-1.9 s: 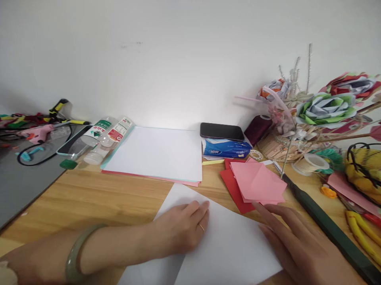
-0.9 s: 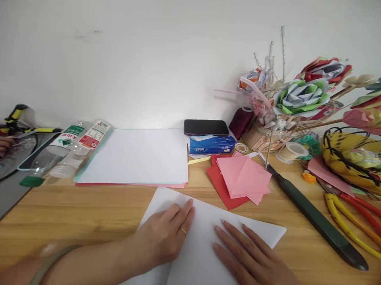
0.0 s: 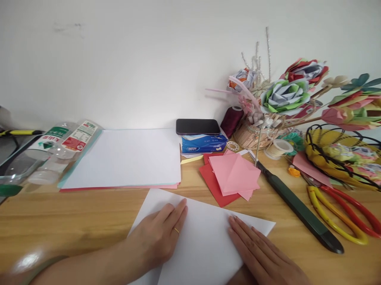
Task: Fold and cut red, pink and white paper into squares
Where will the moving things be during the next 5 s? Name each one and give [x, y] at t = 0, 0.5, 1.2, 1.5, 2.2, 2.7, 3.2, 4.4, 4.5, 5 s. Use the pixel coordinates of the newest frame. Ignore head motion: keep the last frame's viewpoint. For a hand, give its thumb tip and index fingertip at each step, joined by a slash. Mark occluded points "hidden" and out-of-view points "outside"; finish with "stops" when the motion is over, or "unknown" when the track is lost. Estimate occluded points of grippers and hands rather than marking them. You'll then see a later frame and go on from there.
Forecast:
white paper sheet: [193, 240] [195, 240] [199, 242] [198, 238] [200, 238] [198, 245] [193, 242] [203, 238] stops
left hand: [172, 218]/[185, 208] [169, 218]/[188, 209] [166, 219]/[192, 211] [169, 215]/[192, 205] [166, 211]/[191, 200] [181, 221]/[193, 207] [177, 215]/[188, 204] [170, 219]/[194, 207] stops
right hand: [240, 284]/[230, 231] [262, 279]/[262, 239] [267, 280]/[260, 241] [257, 271]/[253, 232] [261, 274]/[251, 235] [224, 278]/[209, 228] [218, 284]/[201, 223] outside/[257, 221] [272, 279]/[269, 219] [270, 284]/[268, 237]

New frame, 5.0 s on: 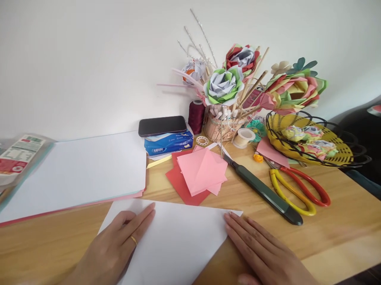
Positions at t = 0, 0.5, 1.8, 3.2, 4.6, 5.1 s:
white paper sheet: [165, 242] [164, 239] [164, 239] [164, 238] [138, 262] [140, 267]
left hand: [131, 230]/[153, 212] [128, 231]/[152, 212] [138, 231]/[155, 209] [153, 237]/[153, 216] [142, 217]/[157, 198] [145, 232]/[156, 200]
right hand: [233, 272]/[225, 229] [233, 276]/[221, 226] [206, 241]/[181, 226] [193, 283]/[178, 222] outside/[142, 234] outside

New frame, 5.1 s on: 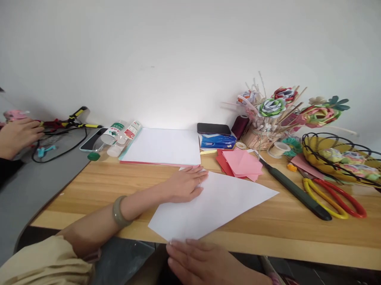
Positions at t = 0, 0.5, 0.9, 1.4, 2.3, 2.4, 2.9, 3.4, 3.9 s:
white paper sheet: [204, 203] [203, 209] [202, 208] [204, 208] [203, 208] [203, 208] [201, 206] [204, 205] [229, 213]
left hand: [203, 189]/[208, 175] [208, 211]/[207, 176] [209, 211]/[207, 176] [207, 201]/[208, 176] [205, 198]/[207, 177] [205, 198]/[207, 177] [204, 200]/[208, 178] [184, 182]/[194, 176] [177, 225]/[168, 243]
right hand: [189, 284]/[172, 264] [250, 234]/[245, 200] [275, 221]/[273, 193] [240, 235]/[238, 204] [223, 263]/[211, 227] [244, 247]/[231, 216] [278, 218]/[272, 197] [222, 195]/[226, 181] [247, 209]/[242, 190]

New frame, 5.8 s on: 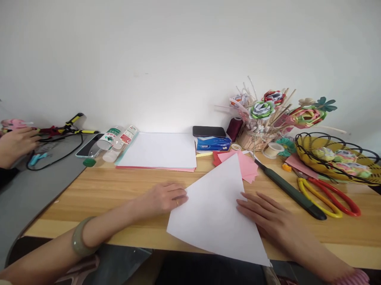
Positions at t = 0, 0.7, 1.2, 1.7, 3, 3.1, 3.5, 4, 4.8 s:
white paper sheet: [219, 215] [217, 203] [220, 187] [218, 187] stops
left hand: [183, 200]/[190, 206] [178, 197]/[181, 201] [182, 191]/[175, 201] [182, 191]/[172, 197] [180, 192]/[171, 196] [180, 192]/[171, 195] [180, 190]/[179, 184] [183, 199]/[201, 203] [183, 200]/[200, 202]
right hand: [255, 221]/[236, 208] [249, 217]/[239, 211] [245, 205]/[249, 215] [243, 204]/[254, 215] [244, 203]/[250, 211] [243, 204]/[250, 210] [244, 204]/[249, 209] [249, 206]/[251, 204] [226, 228]/[219, 202]

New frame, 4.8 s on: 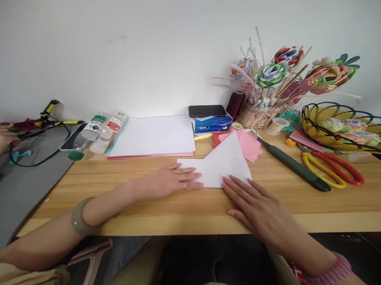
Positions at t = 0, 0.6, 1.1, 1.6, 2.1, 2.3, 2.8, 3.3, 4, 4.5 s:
left hand: [184, 186]/[202, 186] [182, 182]/[202, 188] [205, 184]/[215, 181] [182, 164]/[180, 153] [188, 181]/[179, 167] [188, 183]/[179, 168] [184, 178]/[181, 180] [182, 178]/[177, 182] [180, 177]/[174, 182] [190, 184]/[208, 189]
right hand: [230, 209]/[222, 184] [267, 189]/[258, 177] [241, 177]/[249, 181] [244, 178]/[254, 185] [244, 177]/[255, 185] [245, 176]/[255, 184] [244, 177]/[253, 183] [243, 179]/[250, 183] stops

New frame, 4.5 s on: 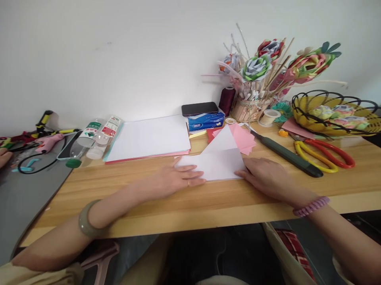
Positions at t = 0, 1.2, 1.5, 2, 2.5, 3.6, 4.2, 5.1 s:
white paper sheet: [217, 160] [219, 160] [220, 158] [221, 158] [221, 158] [217, 162] [216, 161] [217, 184]
left hand: [186, 181]/[205, 184] [204, 175]/[224, 178] [206, 176]/[225, 179] [206, 175]/[227, 177] [205, 174]/[226, 178] [184, 179]/[198, 182] [166, 185]/[184, 183] [210, 192]/[222, 185]
right hand: [238, 170]/[246, 174] [251, 165]/[250, 157] [244, 189]/[229, 177] [252, 187]/[234, 176] [268, 190]/[249, 175] [243, 187]/[223, 178] [267, 184]/[240, 175] [279, 154]/[284, 149]

